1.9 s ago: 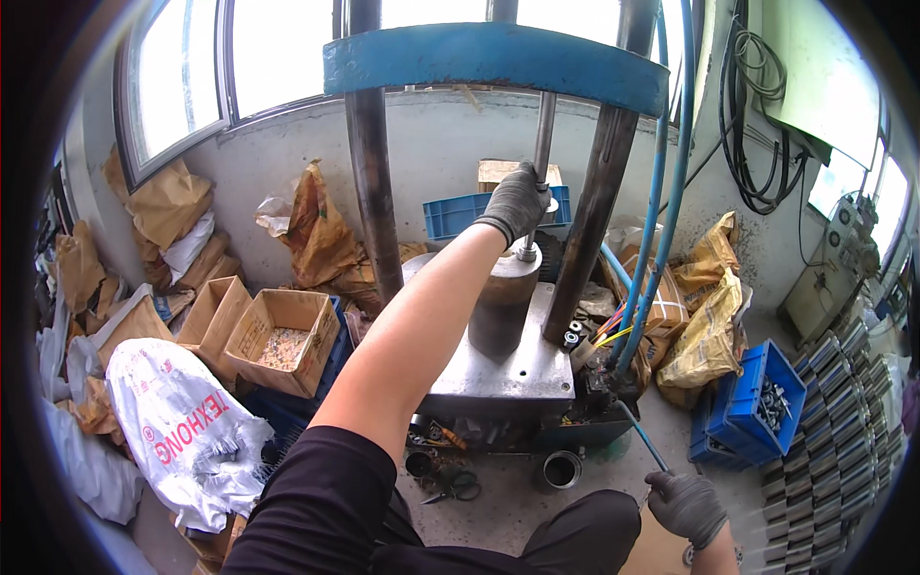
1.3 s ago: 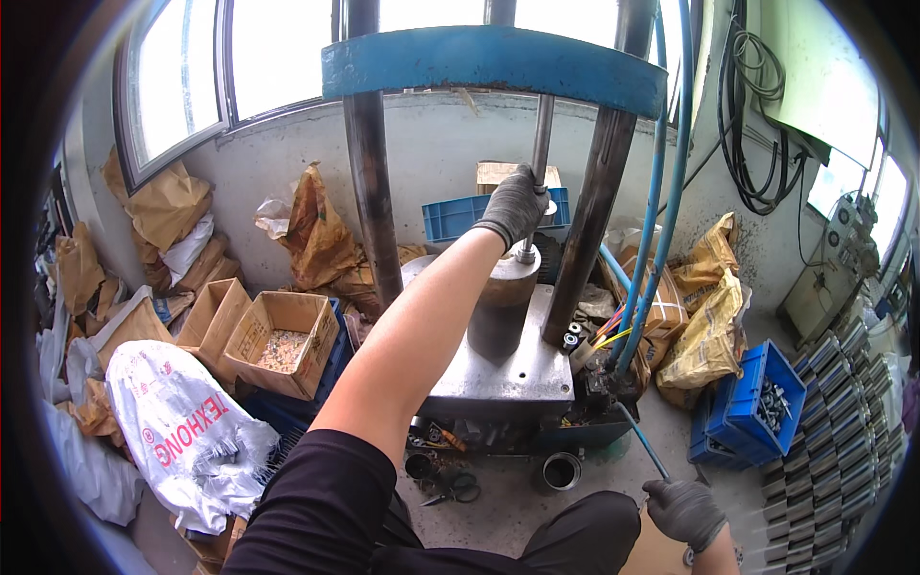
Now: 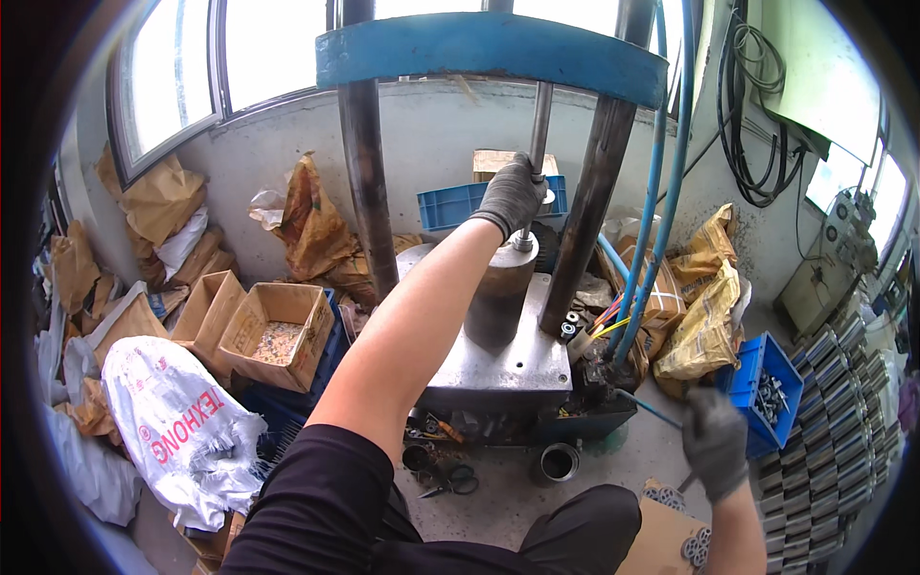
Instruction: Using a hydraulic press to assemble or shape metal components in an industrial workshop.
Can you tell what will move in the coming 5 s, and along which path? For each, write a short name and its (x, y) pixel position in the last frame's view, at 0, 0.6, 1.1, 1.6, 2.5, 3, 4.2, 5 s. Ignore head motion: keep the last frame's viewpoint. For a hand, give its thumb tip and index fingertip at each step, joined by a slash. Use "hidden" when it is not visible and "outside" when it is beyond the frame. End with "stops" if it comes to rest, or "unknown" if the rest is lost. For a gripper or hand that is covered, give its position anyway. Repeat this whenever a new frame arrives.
blue press lever with ball knob: (655, 413) (661, 365) (660, 401) (662, 429) stops
steel shaft with wheel hub: (532, 208) (509, 252) (498, 392) (513, 455) outside outside hidden hidden
steel pressing tube: (540, 129) (499, 254) (466, 351) stops
left hand: (543, 187)/(530, 175) (541, 246)/(531, 223) (492, 372)/(505, 378) (518, 429)/(523, 438) (496, 432)/(501, 420) (507, 455)/(512, 444) (298, 473)/(296, 467) (286, 529)/(282, 528)
right hand: (690, 416)/(689, 405) (698, 285)/(701, 283) (700, 368)/(701, 360) (565, 463)/(560, 466) outside outside (580, 449)/(577, 436) (596, 445)/(587, 438)

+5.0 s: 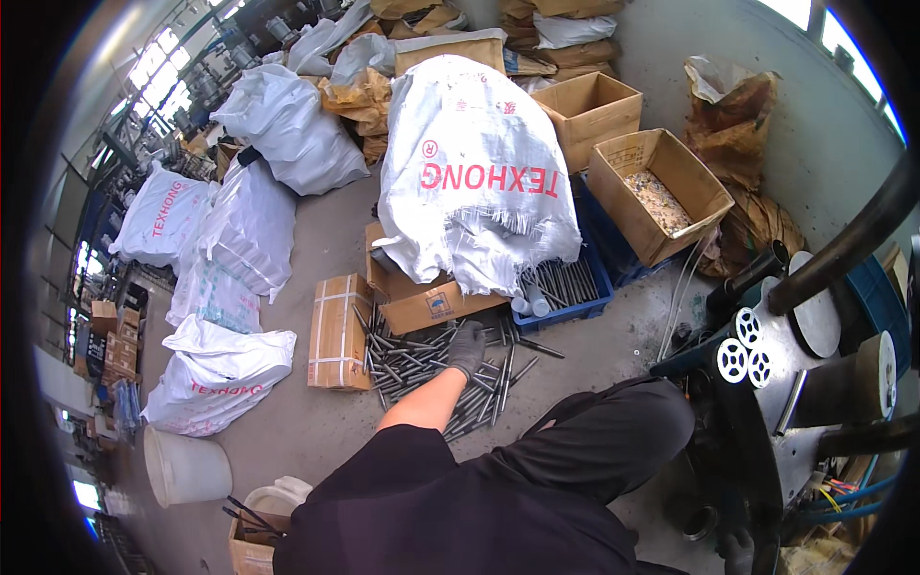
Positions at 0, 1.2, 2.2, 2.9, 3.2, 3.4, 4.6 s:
cardboard box with long flap: (424, 299) (424, 299) (407, 282) (412, 281) (418, 282) (413, 287) (449, 318)
left hand: (478, 331)/(475, 326) (457, 239)/(449, 229) (471, 249)/(461, 244) (466, 284)/(453, 266) (492, 291)/(481, 275) (489, 291)/(476, 280) (528, 348)/(533, 338)
right hand: (724, 545)/(728, 533) (727, 531)/(732, 521) (718, 531)/(722, 525) (713, 529)/(718, 519) (712, 539)/(717, 527) (716, 535)/(722, 523) (719, 530)/(722, 511)

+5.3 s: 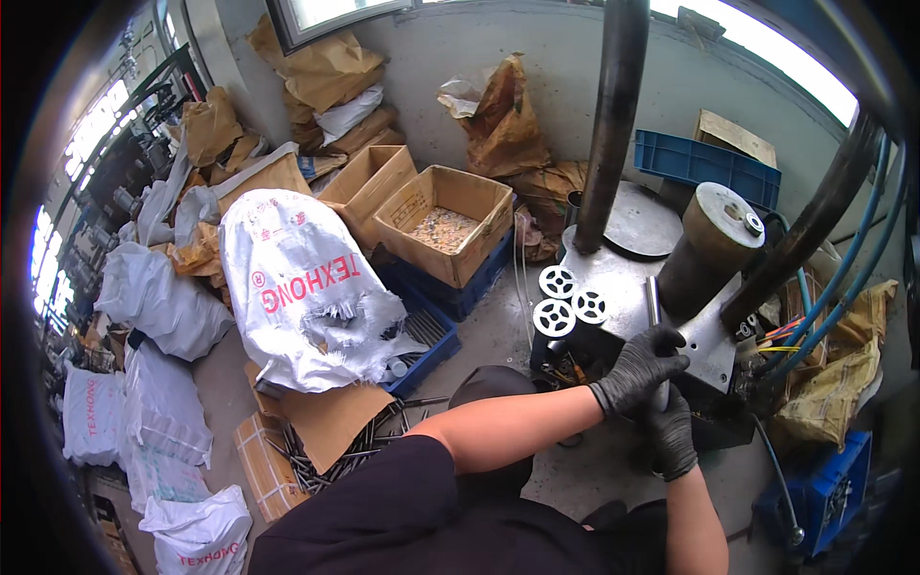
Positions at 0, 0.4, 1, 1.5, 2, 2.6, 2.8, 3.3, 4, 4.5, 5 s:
stack of bearings: (660, 388) (654, 391) (655, 389) (734, 356) (729, 345) stops
translucent plastic sleeve: (660, 385) (651, 388) (653, 381) (645, 358) (636, 371) (663, 349) (663, 360) (660, 376) hidden hidden hidden
left hand: (684, 364)/(679, 340) (686, 348)/(682, 351) (674, 317)/(681, 331) (659, 336)/(661, 329) (638, 341)/(652, 358) (624, 312)/(644, 330) (649, 341)/(645, 325) (648, 376)/(646, 351) (314, 349)/(317, 346) (328, 363)/(310, 355) (332, 368)/(318, 366)
right hand: (645, 394)/(654, 377) (635, 427)/(624, 412) (642, 426)/(626, 404) (747, 358)/(748, 353) (729, 344)/(752, 324) (697, 357)/(711, 334) (683, 370)/(683, 358) (664, 385)/(666, 362) (686, 423)/(677, 414) (692, 432)/(683, 418) (682, 439)/(678, 428)

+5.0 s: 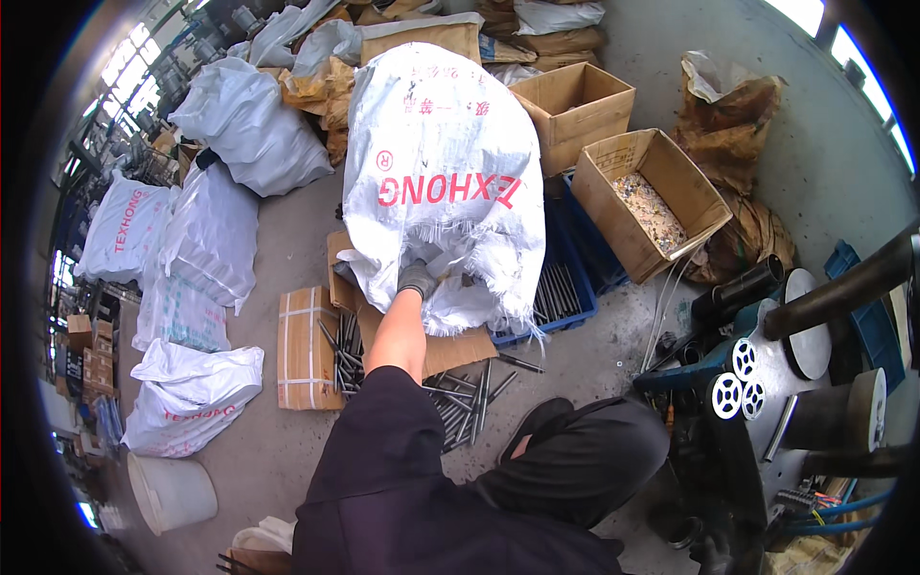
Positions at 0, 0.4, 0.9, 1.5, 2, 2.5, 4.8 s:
torn white TEXHONG sack: (446, 187) (444, 187) (409, 159) (429, 183) (426, 181) (434, 186) (418, 190)
left hand: (439, 277)/(421, 265) (436, 240)/(428, 228) (374, 147)/(370, 131) (399, 185)/(392, 171) (415, 206)/(410, 194) (403, 220)/(402, 221) (597, 428)/(597, 424)
right hand: (713, 540)/(716, 527) (706, 545)/(711, 533) (702, 529)/(708, 515) (704, 537)/(703, 533) (698, 541)/(699, 536) (699, 535)/(701, 527) (687, 542)/(695, 531)

